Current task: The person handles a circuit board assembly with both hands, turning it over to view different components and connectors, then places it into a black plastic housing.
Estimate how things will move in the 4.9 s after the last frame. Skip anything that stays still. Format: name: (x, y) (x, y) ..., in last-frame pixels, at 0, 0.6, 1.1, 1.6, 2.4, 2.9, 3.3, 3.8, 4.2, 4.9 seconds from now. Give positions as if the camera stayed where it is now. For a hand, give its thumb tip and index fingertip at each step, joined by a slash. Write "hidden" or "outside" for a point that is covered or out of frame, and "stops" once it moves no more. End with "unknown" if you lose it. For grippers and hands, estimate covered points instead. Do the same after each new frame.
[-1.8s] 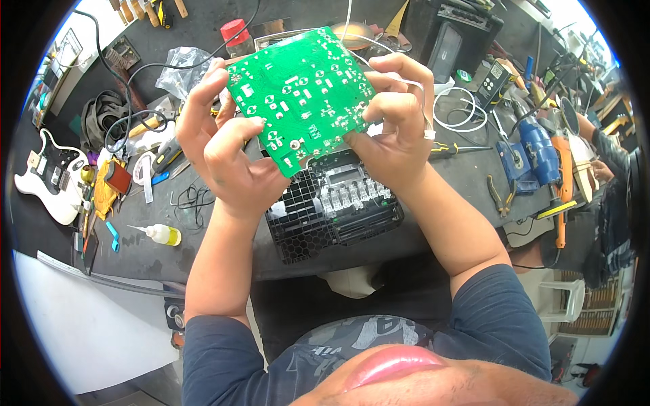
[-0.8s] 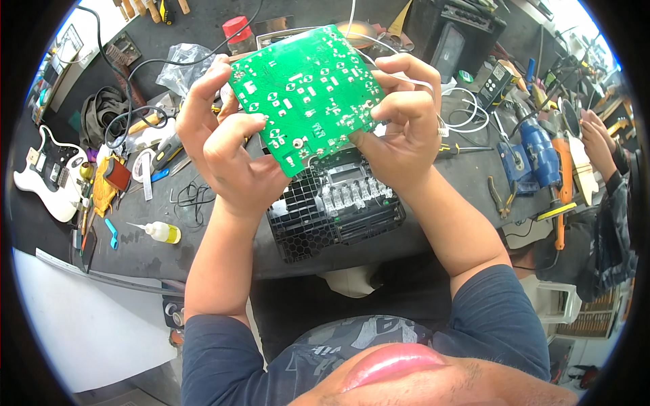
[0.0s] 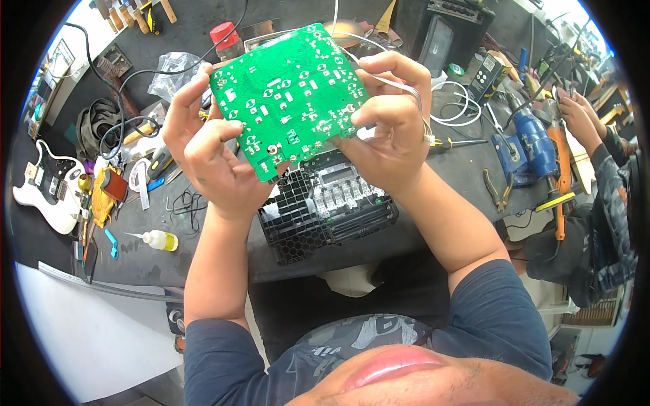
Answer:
green circuit board assembly: (288, 98) (289, 99) (293, 100) (292, 100) (294, 96) (299, 96) (305, 92) (309, 88) (284, 95) (290, 95)
right hand: (320, 126)/(354, 106) (318, 127)/(357, 102) (318, 128)/(370, 87) (312, 132)/(377, 78) (320, 124)/(355, 83) (321, 123)/(357, 87) (319, 107)/(360, 76) (313, 114)/(353, 72) (300, 117)/(339, 72) (304, 118)/(341, 73)

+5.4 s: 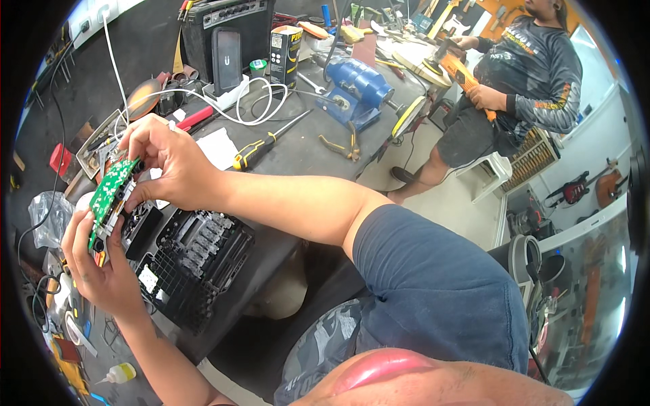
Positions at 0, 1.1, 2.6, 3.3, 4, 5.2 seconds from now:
green circuit board assembly: (115, 197) (121, 187) (121, 184) (121, 187) (120, 191) (116, 191)
left hand: (106, 222)/(87, 209) (124, 206)/(99, 195) (121, 208)/(96, 198) (124, 204)/(99, 196) stops
right hand: (130, 208)/(134, 152) (138, 196)/(139, 155) (142, 196)/(142, 150) (135, 199)/(141, 153) (133, 201)/(140, 153) (136, 187)/(134, 141)

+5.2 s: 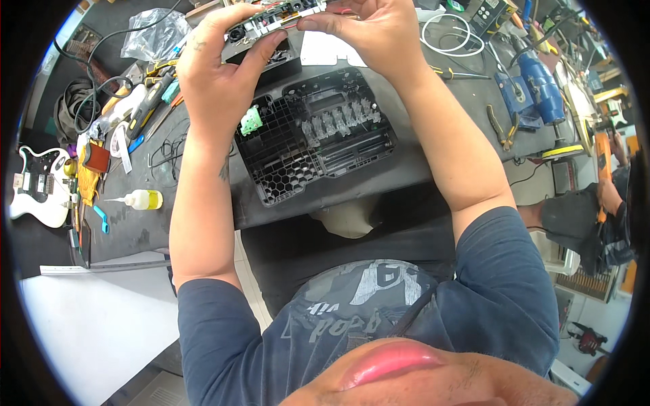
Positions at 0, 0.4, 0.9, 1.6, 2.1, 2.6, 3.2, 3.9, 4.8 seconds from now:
green circuit board assembly: (278, 15) (247, 13) (244, 12) (276, 9) (291, 26) (317, 48) (362, 84) (354, 96) (338, 103)
left hand: (275, 31)/(256, 4) (248, 22)/outside (256, 25)/(228, 1) (271, 46)/(277, 16) (299, 67)/(306, 27) (208, 34)/(199, 12) (240, 25)/(226, 11) (237, 52)/(252, 36) (223, 55)/(233, 44)
right hand: (305, 24)/outside (336, 24)/outside (311, 26)/(313, 21) outside/(283, 17) (315, 12)/(307, 16) (328, 15)/(318, 14) (355, 53)/(343, 50) (347, 64)/(333, 61) (333, 73)/(317, 65)

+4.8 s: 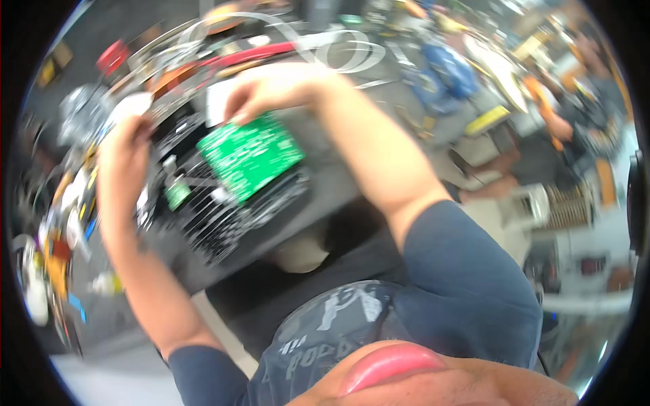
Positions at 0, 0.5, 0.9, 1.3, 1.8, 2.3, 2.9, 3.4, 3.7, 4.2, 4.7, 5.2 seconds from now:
green circuit board assembly: (251, 152) (242, 160) (254, 138) (254, 148) (252, 151) (252, 142) (223, 100) (204, 103) (206, 115) (207, 146) (201, 132) (185, 121)
left hand: (140, 132)/(147, 119) (133, 132)/(139, 117) (142, 119)/(143, 107) (142, 135)/(145, 124) (145, 132)/(150, 122) (143, 134)/(154, 122) (220, 135)/(219, 98) (195, 126)/(193, 110) (215, 150)/(204, 110) (209, 141)/(192, 98) (191, 126)/(177, 102) (149, 113)/(161, 99)
right hand: (238, 126)/(225, 120) (230, 131)/(218, 128) (243, 111)/(231, 108) (240, 122)/(226, 121) (236, 125)/(222, 124) (238, 117)/(226, 117) (227, 77)/(220, 72) (215, 61)/(198, 81) (218, 76)/(212, 84) (200, 110)/(192, 87) (196, 101)/(187, 79) (224, 50)/(220, 51)

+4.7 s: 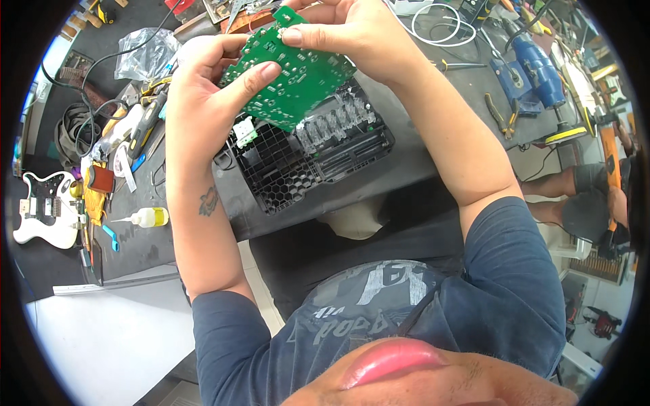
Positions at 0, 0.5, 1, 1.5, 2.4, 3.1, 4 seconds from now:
green circuit board assembly: (286, 73) (267, 61) (204, 43) (222, 60) (229, 62) (240, 59) (287, 74)
left hand: (276, 64)/(261, 40) (227, 47)/(242, 36) (180, 47)/(221, 25) (198, 48)/(252, 21) (208, 51)/(261, 27) (220, 47)/(269, 31) (263, 49)/(279, 39)
right hand: (286, 39)/(275, 18) outside (384, 101)/(375, 95) (372, 102)/(372, 96) (369, 100)/(359, 92) (379, 97)/(367, 91) (379, 92)/(370, 87)

